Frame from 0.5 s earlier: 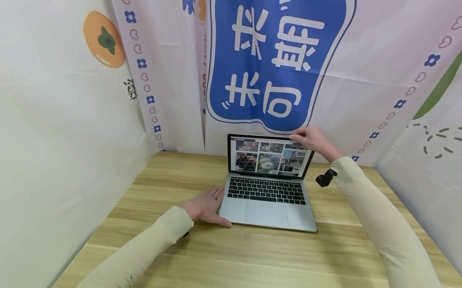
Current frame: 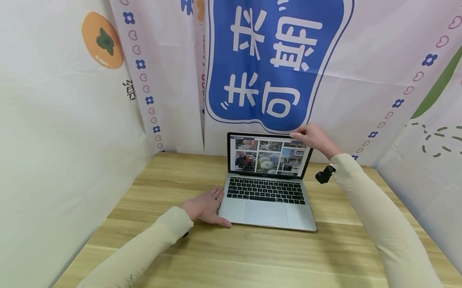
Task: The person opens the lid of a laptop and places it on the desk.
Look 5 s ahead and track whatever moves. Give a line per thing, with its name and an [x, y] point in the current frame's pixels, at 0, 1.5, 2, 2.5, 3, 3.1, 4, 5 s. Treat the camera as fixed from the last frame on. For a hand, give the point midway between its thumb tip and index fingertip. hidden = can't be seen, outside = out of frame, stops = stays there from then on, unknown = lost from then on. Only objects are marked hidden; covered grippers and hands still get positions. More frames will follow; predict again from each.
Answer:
right hand: [285, 137] [289, 134] [290, 132] [292, 131] [294, 130] [294, 130] [297, 129] [300, 129]

